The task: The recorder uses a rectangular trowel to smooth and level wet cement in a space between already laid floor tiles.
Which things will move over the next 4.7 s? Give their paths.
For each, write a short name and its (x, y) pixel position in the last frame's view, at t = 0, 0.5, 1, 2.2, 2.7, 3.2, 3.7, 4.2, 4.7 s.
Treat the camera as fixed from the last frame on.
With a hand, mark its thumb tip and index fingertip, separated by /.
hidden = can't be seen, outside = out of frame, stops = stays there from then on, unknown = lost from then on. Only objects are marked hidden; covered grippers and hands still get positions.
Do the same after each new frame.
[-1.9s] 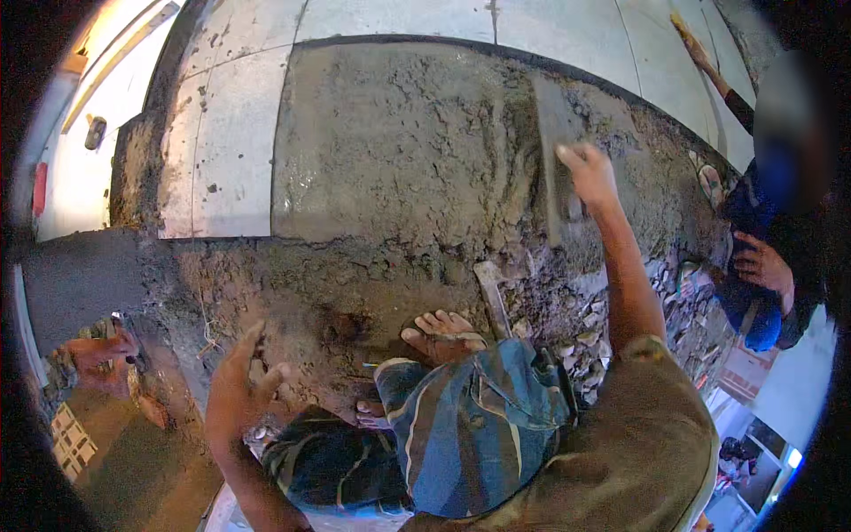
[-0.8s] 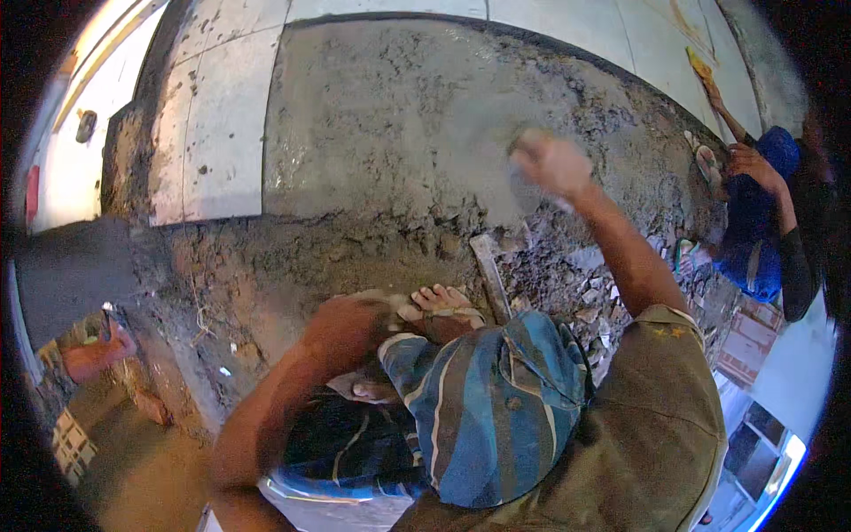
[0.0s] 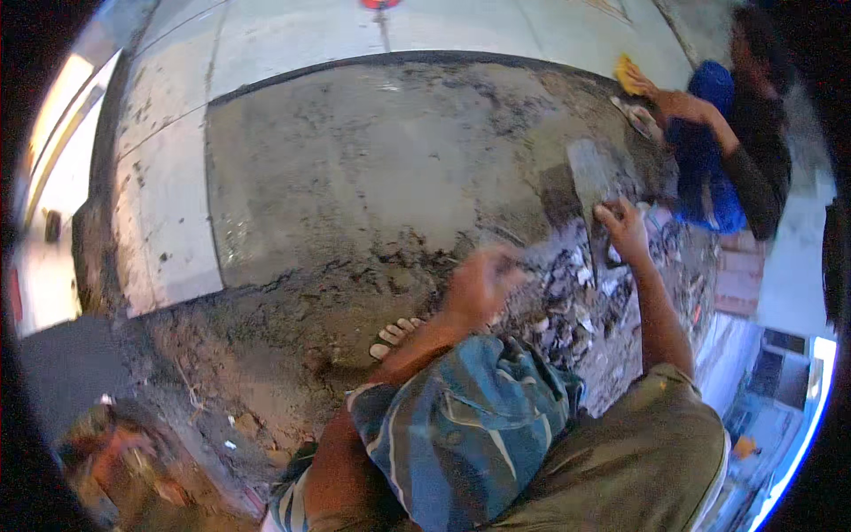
rectangular float trowel: (596, 202) (599, 195) (492, 185) (436, 136) (365, 181) (425, 170) (505, 178) (404, 214) (428, 290)
small wooden-handled masonry trowel: (505, 259) (293, 350) (310, 396) (294, 394) stops
left hand: (506, 271)/(495, 261) (316, 359)/(305, 353) (318, 408)/(301, 409) (307, 443)/(279, 408) (299, 433)/(269, 393) (297, 439)/(268, 401) (302, 455)/(267, 416) (298, 446)/(258, 399) (320, 469)/(275, 416)
right hand: (598, 209)/(607, 208) (607, 191)/(603, 202) (501, 177)/(500, 189) (449, 135)/(453, 120) (380, 175)/(384, 158) (432, 179)/(442, 163) (501, 166)/(508, 170) (434, 234)/(440, 215) (449, 306)/(453, 294)

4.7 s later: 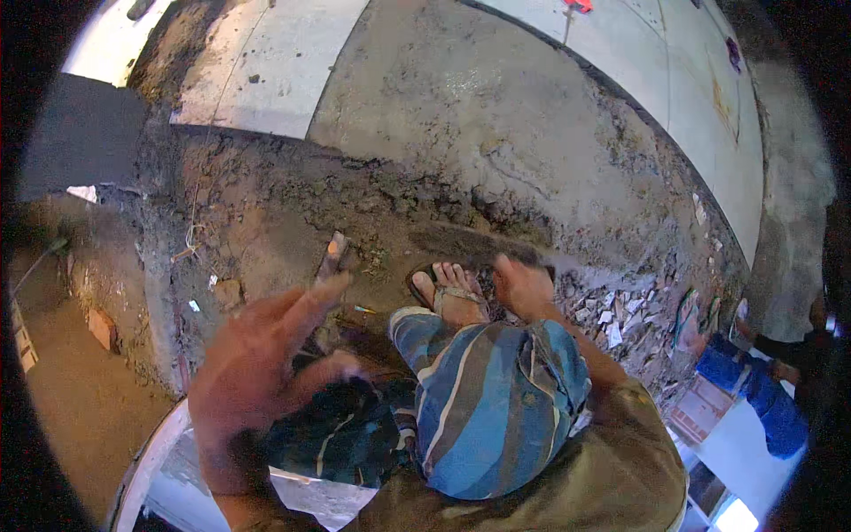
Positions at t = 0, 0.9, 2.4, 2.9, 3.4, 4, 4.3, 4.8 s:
rectangular float trowel: (484, 250) (424, 219) (528, 155) (538, 178) (516, 79) (566, 191) (490, 108) (432, 99)
left hand: (346, 368)/(326, 281) (353, 395)/(336, 304) (342, 364)/(325, 280) (340, 356)/(328, 271) (328, 326)/(321, 257) (330, 346)/(306, 271) (339, 368)/(322, 290) (349, 351)/(332, 279)
right hand: (495, 274)/(504, 265) (440, 262)/(446, 252) (535, 143)/(540, 139) (552, 193)/(560, 183) (515, 88)/(526, 83) (576, 180)/(576, 184) (493, 95)/(501, 106) (442, 112)/(448, 102)

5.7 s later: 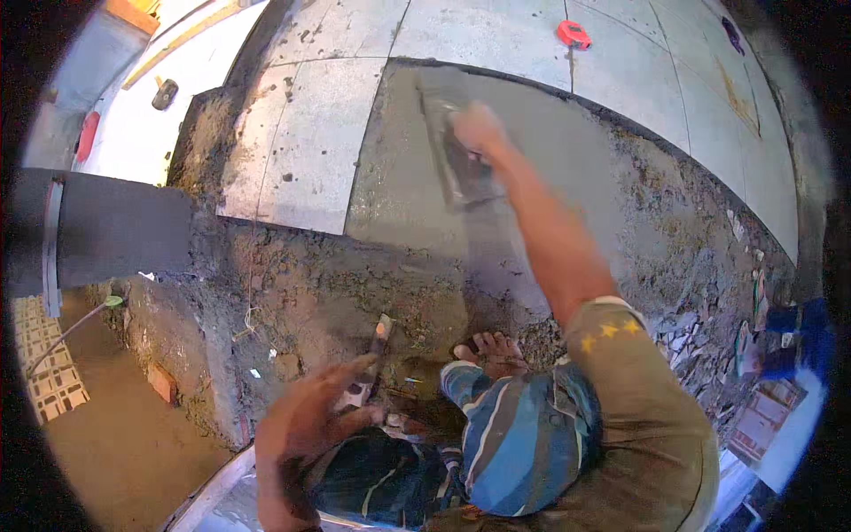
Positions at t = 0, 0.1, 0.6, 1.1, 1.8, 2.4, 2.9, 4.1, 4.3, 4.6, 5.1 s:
rectangular float trowel: (460, 140) (433, 147) (599, 194) (404, 121) (378, 134) (371, 248) (395, 187) (463, 129) (521, 142) (588, 182) (595, 178)
left hand: (377, 418)/(358, 362) (371, 419)/(354, 361) (366, 411)/(346, 350) (371, 410)/(356, 355) (349, 431)/(338, 371) (342, 415)/(334, 390) (362, 423)/(356, 397) (391, 370)/(375, 340) (375, 348)/(362, 321) (394, 320)/(380, 293) (394, 303)/(377, 293)
right hand: (460, 124)/(469, 134) (423, 126)/(436, 126) (595, 196)/(602, 184) (387, 112)/(384, 108) (342, 126)/(353, 123) (352, 270)/(352, 261) (375, 169)/(371, 167) (438, 116)/(438, 124) (503, 128)/(503, 134) (579, 165)/(574, 170) (587, 164)/(581, 168)

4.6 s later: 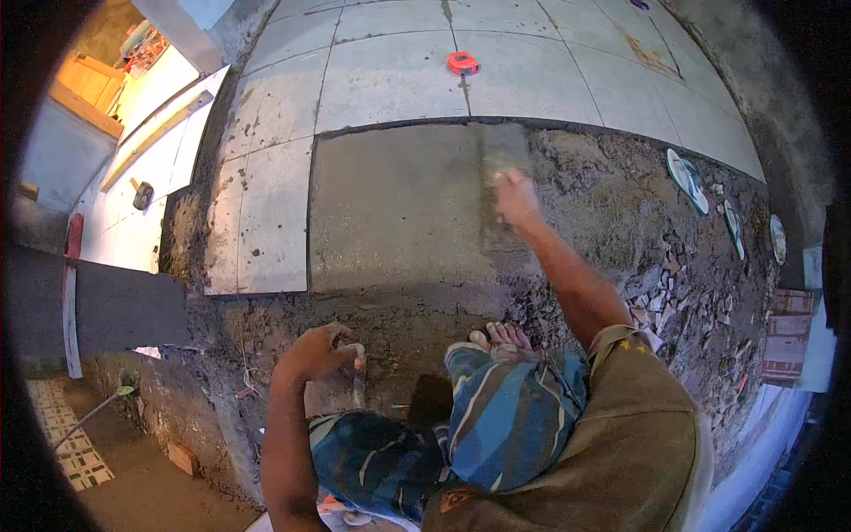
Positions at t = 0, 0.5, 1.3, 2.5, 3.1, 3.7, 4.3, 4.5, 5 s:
rectangular float trowel: (504, 189) (509, 184) (530, 190) (502, 198) (516, 187) (374, 223) (583, 198) (609, 187) (529, 215)
left hand: (358, 351)/(345, 333) (356, 338)/(344, 335) (363, 337)/(345, 340) (358, 361)/(346, 354) (361, 348)/(351, 341) (369, 344)/(356, 348) (368, 359)/(353, 350) stops
right hand: (490, 177)/(489, 183) (496, 174)/(495, 179) (526, 179)/(522, 182) (500, 193)/(509, 190) (509, 181)/(517, 179) (373, 217)/(382, 207) (577, 204)/(583, 196) (605, 181)/(613, 179) (531, 211)/(538, 200)

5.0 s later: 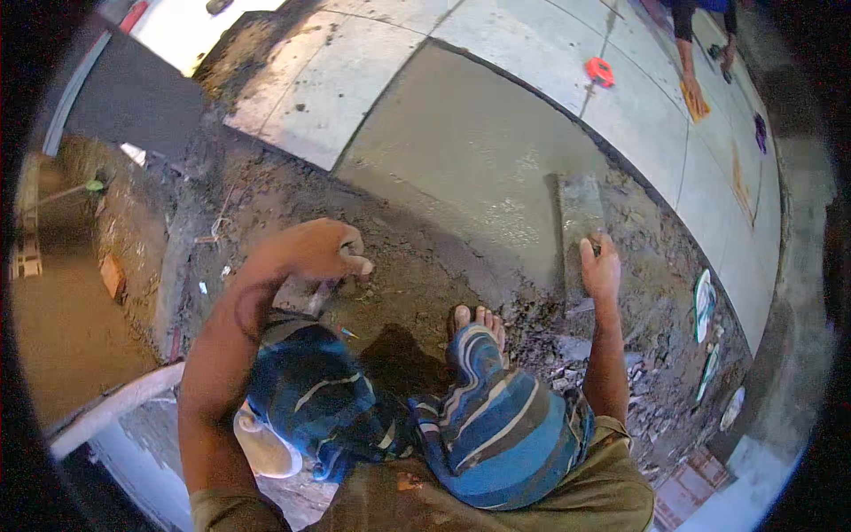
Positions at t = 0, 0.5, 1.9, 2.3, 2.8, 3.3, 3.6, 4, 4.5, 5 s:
rectangular float trowel: (582, 242) (474, 166) (587, 198) (530, 224) (572, 188) (561, 190) (627, 257) (622, 229) (559, 183) (616, 395)
left hand: (370, 264)/(349, 256) (365, 267)/(346, 253) (367, 262)/(356, 252) (369, 251)/(359, 243) (365, 243)/(347, 239) (368, 239)/(350, 238) (366, 241)/(350, 236) (373, 240)/(358, 236) (380, 241)/(361, 233) (389, 230)/(371, 231)
right hand: (587, 240)/(597, 236) (479, 165)/(493, 157) (592, 190)/(600, 190) (545, 241)/(553, 239) (580, 201)/(586, 201) (562, 209)/(569, 206) (638, 249)/(638, 252) (628, 218)/(626, 230) (562, 183)/(571, 183) (621, 400)/(610, 399)

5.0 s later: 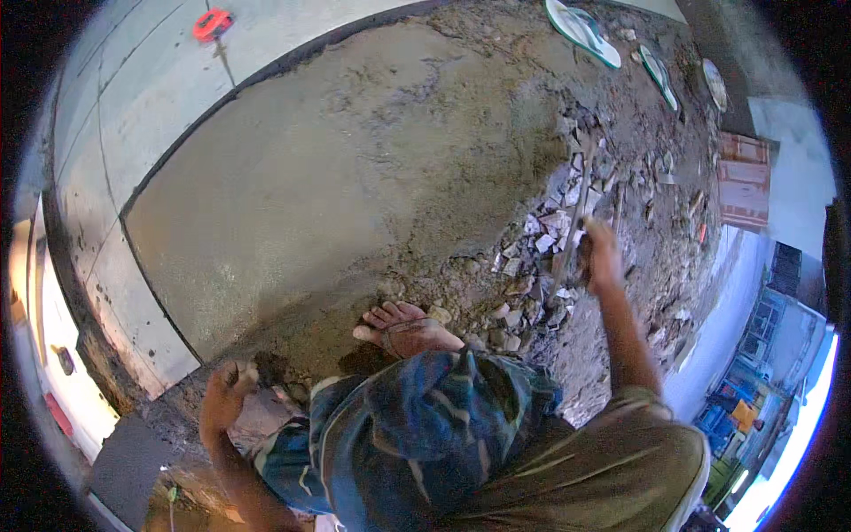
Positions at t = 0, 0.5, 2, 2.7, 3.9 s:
rectangular float trowel: (576, 219) (485, 203) (538, 223) (500, 128) (599, 106)
left hand: (249, 373)/(248, 381) (255, 372)/(252, 380) (237, 356)/(227, 360) (261, 311)/(255, 322) (222, 369)/(224, 386)
right hand: (585, 221)/(575, 227) (505, 191)/(488, 207) (547, 234)/(542, 233) (520, 116)/(521, 128) (600, 105)/(612, 106)

